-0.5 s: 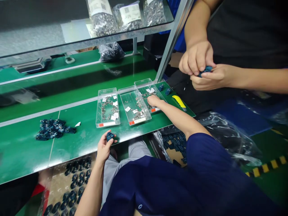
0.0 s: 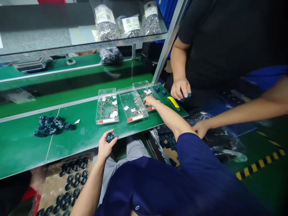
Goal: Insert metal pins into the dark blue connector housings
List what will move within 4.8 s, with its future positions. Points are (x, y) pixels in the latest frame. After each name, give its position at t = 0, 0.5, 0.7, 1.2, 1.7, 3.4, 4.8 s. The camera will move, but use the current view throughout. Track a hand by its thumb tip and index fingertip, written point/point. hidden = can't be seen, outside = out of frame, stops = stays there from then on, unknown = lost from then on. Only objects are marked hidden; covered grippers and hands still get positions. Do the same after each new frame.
dark blue connector housing: (110, 137) (111, 137) (113, 134) (105, 136) (100, 137) (97, 141) (90, 140)
small metal pin: hidden hidden (146, 93) (113, 133) (104, 136) hidden hidden
left hand: (117, 137)/(113, 131) (118, 137)/(114, 130) (120, 136)/(116, 129) (114, 134)/(109, 131) (102, 139)/(102, 133) (97, 142)/(99, 137) (98, 136)/(92, 133)
right hand: (146, 104)/(145, 103) (148, 99)/(147, 99) (148, 97)/(147, 94) (113, 136)/(114, 131) (106, 135)/(105, 136) (106, 112)/(106, 111) (96, 137)/(99, 136)

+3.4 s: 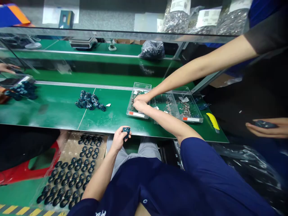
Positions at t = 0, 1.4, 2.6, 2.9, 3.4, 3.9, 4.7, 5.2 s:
dark blue connector housing: (126, 130) (125, 128) (131, 127) (131, 129) (129, 129) (123, 131) (78, 111) hidden
dark blue connector housing: (103, 108) (103, 108) (103, 108) (103, 108) (103, 108) (103, 108) (102, 107) (89, 111)
left hand: (127, 132)/(129, 127) (133, 128)/(127, 122) (135, 131)/(132, 120) (135, 132)/(133, 123) (133, 130)/(132, 123) (127, 130)/(128, 126) (82, 111)/(79, 108) (85, 114)/(79, 111)
right hand: (137, 106)/(137, 105) (132, 128)/(133, 128) (138, 129)/(138, 131) (138, 128)/(138, 130) (135, 128)/(134, 130) (127, 127)/(128, 129) (101, 110)/(104, 105) (86, 115)/(87, 109)

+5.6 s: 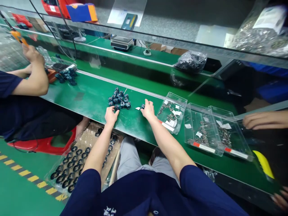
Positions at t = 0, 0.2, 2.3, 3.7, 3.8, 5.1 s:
dark blue connector housing: hidden hidden (230, 214) (173, 137) (173, 138) (169, 150)
left hand: (118, 111)/(115, 107) (117, 110)/(115, 108) (149, 138)/(148, 135) (179, 143)/(173, 134) (179, 143)/(173, 134) (164, 149)/(169, 147)
right hand: (143, 110)/(145, 101) (140, 104)/(141, 100) (224, 204)/(225, 203) (197, 115)/(198, 119) (199, 118)/(199, 121) (172, 155)/(173, 157)

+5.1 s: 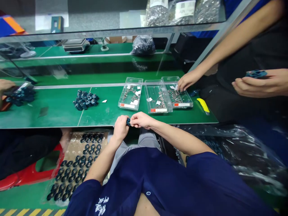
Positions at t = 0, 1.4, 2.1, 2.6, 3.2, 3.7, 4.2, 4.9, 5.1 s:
dark blue connector housing: (128, 122) (137, 117) (137, 116) (129, 119) (134, 118) (136, 119) (125, 119) (113, 115) (114, 113)
small metal pin: hidden hidden (146, 118) (138, 119) (138, 119) hidden hidden hidden hidden
left hand: (126, 123)/(129, 120) (141, 118)/(138, 113) (145, 117)/(141, 115) (138, 120)/(133, 117) (136, 120)/(137, 115) (138, 121)/(138, 117) (129, 120)/(128, 117) (117, 115)/(115, 112) (121, 112)/(116, 110)
right hand: (130, 124)/(131, 125) (172, 95)/(172, 93) (147, 118)/(146, 117) (138, 120)/(137, 118) (139, 118)/(138, 119) (139, 116)/(139, 118) (131, 104)/(131, 106) (127, 97)/(128, 99) (124, 103)/(124, 104)

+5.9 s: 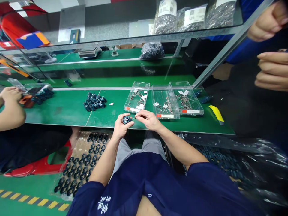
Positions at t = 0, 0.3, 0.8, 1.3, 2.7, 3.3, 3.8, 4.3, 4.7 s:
dark blue connector housing: (127, 119) (131, 119) (132, 120) (119, 122) hidden hidden hidden hidden hidden
dark blue connector housing: hidden hidden hidden hidden hidden hidden (191, 137) (145, 122) (144, 126)
left hand: (135, 123)/(130, 115) (135, 122)/(132, 115) (136, 122)/(136, 118) (122, 122)/(123, 119) (81, 118)/(79, 118) (95, 128)/(93, 127) (130, 126)/(129, 124) (145, 126)/(142, 114) (147, 130)/(149, 123)
right hand: (136, 118)/(135, 119) (138, 119)/(137, 120) (137, 119)/(136, 121) (121, 120)/(124, 119) unknown

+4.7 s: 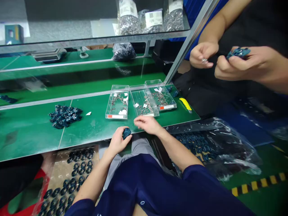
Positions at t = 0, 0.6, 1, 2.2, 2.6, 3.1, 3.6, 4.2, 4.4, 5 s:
dark blue connector housing: (126, 133) (121, 127) (117, 130) (113, 138) (124, 134) (126, 131) (112, 130) (108, 139) (107, 138) (114, 137)
left hand: (131, 136)/(131, 128) (125, 130)/(122, 124) (122, 132)/(118, 126) (119, 141)/(117, 134) (129, 136)/(126, 132) (131, 133)/(126, 127) (117, 131)/(114, 126) (118, 138)/(114, 133) (116, 137)/(112, 133) (114, 137)/(117, 131)
right hand: (135, 122)/(134, 120) (138, 99)/(140, 102) (122, 131)/(123, 132) (118, 138)/(119, 136) (128, 134)/(129, 132) unknown

